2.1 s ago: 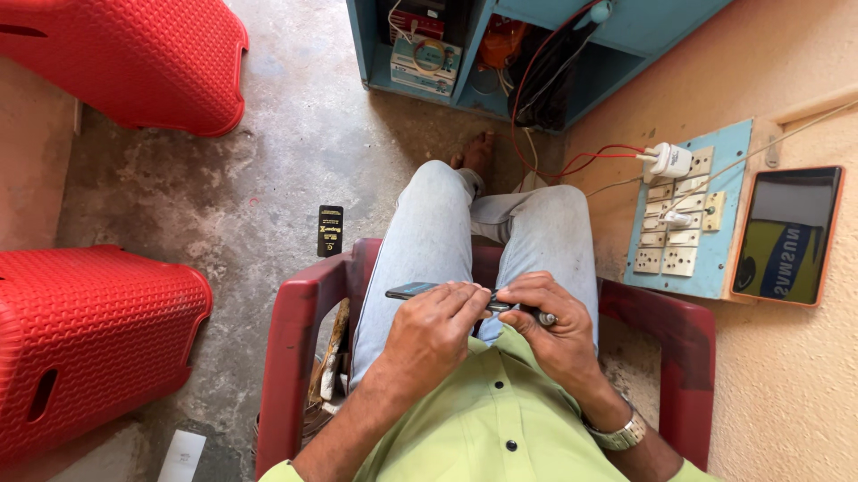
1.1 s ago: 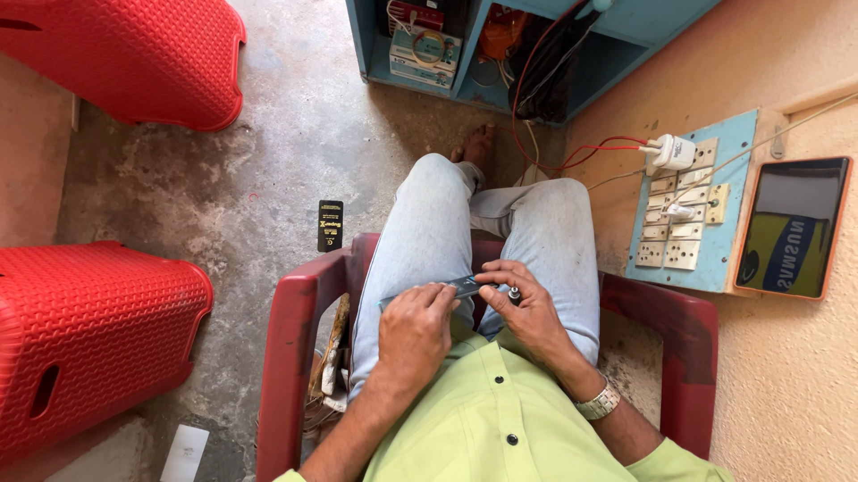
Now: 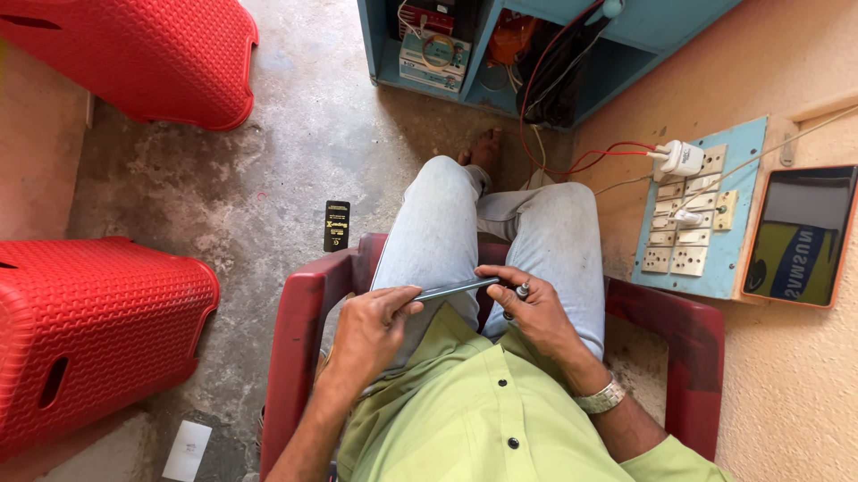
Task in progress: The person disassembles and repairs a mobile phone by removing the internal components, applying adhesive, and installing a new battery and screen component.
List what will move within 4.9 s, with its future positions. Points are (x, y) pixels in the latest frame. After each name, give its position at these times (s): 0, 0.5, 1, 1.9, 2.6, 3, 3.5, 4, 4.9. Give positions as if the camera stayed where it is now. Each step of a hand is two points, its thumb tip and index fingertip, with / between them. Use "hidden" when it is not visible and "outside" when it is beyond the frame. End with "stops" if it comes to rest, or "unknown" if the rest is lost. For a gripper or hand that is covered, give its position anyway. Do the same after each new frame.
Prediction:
black smartphone with printed screen film: (442, 291) (439, 293) (445, 293) (467, 300) (448, 298) (441, 308) (453, 311) (452, 307) (462, 298)
small metal screwdriver: (519, 293) (528, 291) (534, 292) (580, 319) (552, 310) (555, 312) (560, 314) (561, 309) (558, 296)
left hand: (414, 304)/(417, 288) (386, 311)/(396, 289) (417, 315)/(415, 285) (412, 320)/(417, 297) (425, 358)/(412, 308) (397, 323)/(391, 293) (437, 319)/(436, 284) (430, 327)/(408, 247) (445, 273)/(459, 255)
right hand: (490, 292)/(480, 276) (496, 290)/(486, 277) (503, 289)/(494, 274) (527, 317)/(526, 295) (516, 300)/(498, 289) (517, 307)/(501, 295) (519, 313)/(504, 296) (521, 305)/(507, 296) (503, 299)/(493, 276)

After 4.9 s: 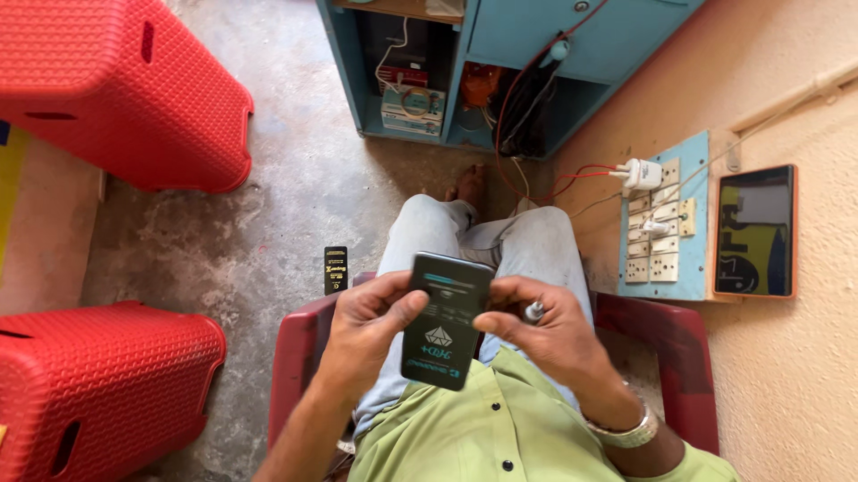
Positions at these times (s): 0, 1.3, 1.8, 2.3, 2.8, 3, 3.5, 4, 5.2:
black smartphone with printed screen film: (444, 321) (449, 336) (447, 324) (452, 326) (466, 328) (427, 297) (399, 260) (413, 256) hidden
small metal screwdriver: (534, 312) (523, 333) (521, 332) (532, 331) (525, 302) (599, 197) outside hidden hidden
left hand: (425, 299)/(438, 281) (444, 313)/(447, 293) (417, 306)/(419, 287) (404, 316)/(404, 289) (443, 330)/(443, 318) (400, 293)/(412, 287) (374, 263)/(386, 246) (393, 263)/(405, 241) unknown
right hand: (482, 319)/(473, 299) (473, 336)/(472, 321) (470, 350)/(472, 323) (481, 349)/(478, 326) (496, 334)/(491, 280) (571, 198)/(576, 152) outside outside unknown

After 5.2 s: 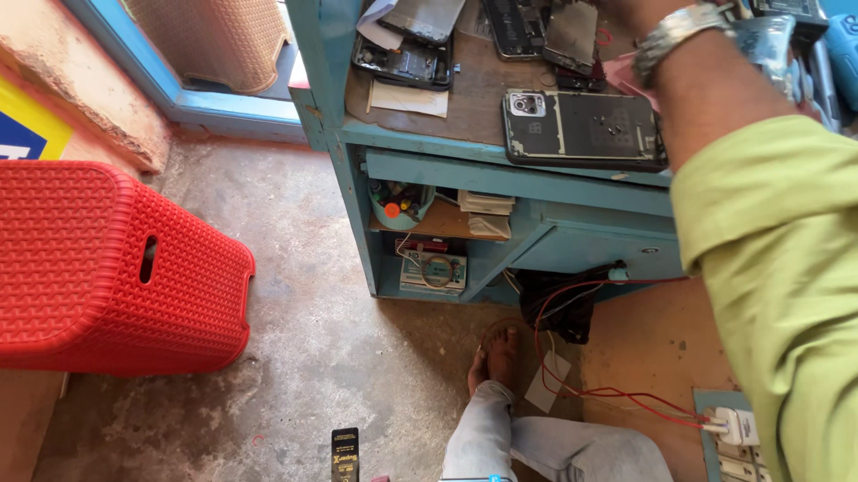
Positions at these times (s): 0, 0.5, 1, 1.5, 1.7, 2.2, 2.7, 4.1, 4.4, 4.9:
black smartphone with printed screen film: hidden (450, 475) outside outside outside outside outside outside outside outside
red rubber band: hidden (582, 30) (563, 253) outside outside outside outside outside outside outside

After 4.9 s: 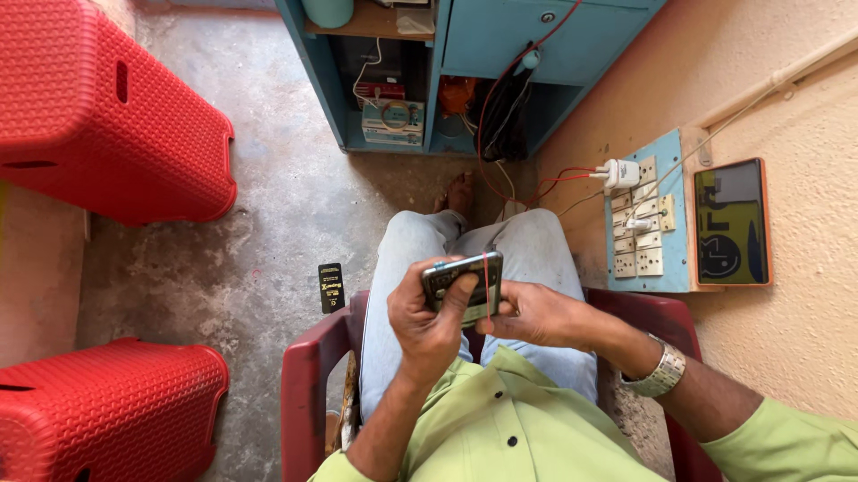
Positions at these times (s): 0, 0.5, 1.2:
black smartphone with printed screen film: (465, 288) (420, 239) (420, 237)
red rubber band: (487, 284) (429, 241) (425, 231)
left hand: (471, 280)/(458, 267) (376, 206)/(374, 191) (386, 199)/(385, 192)
right hand: (478, 328)/(470, 314) (525, 260)/(501, 261) (475, 277)/(450, 289)

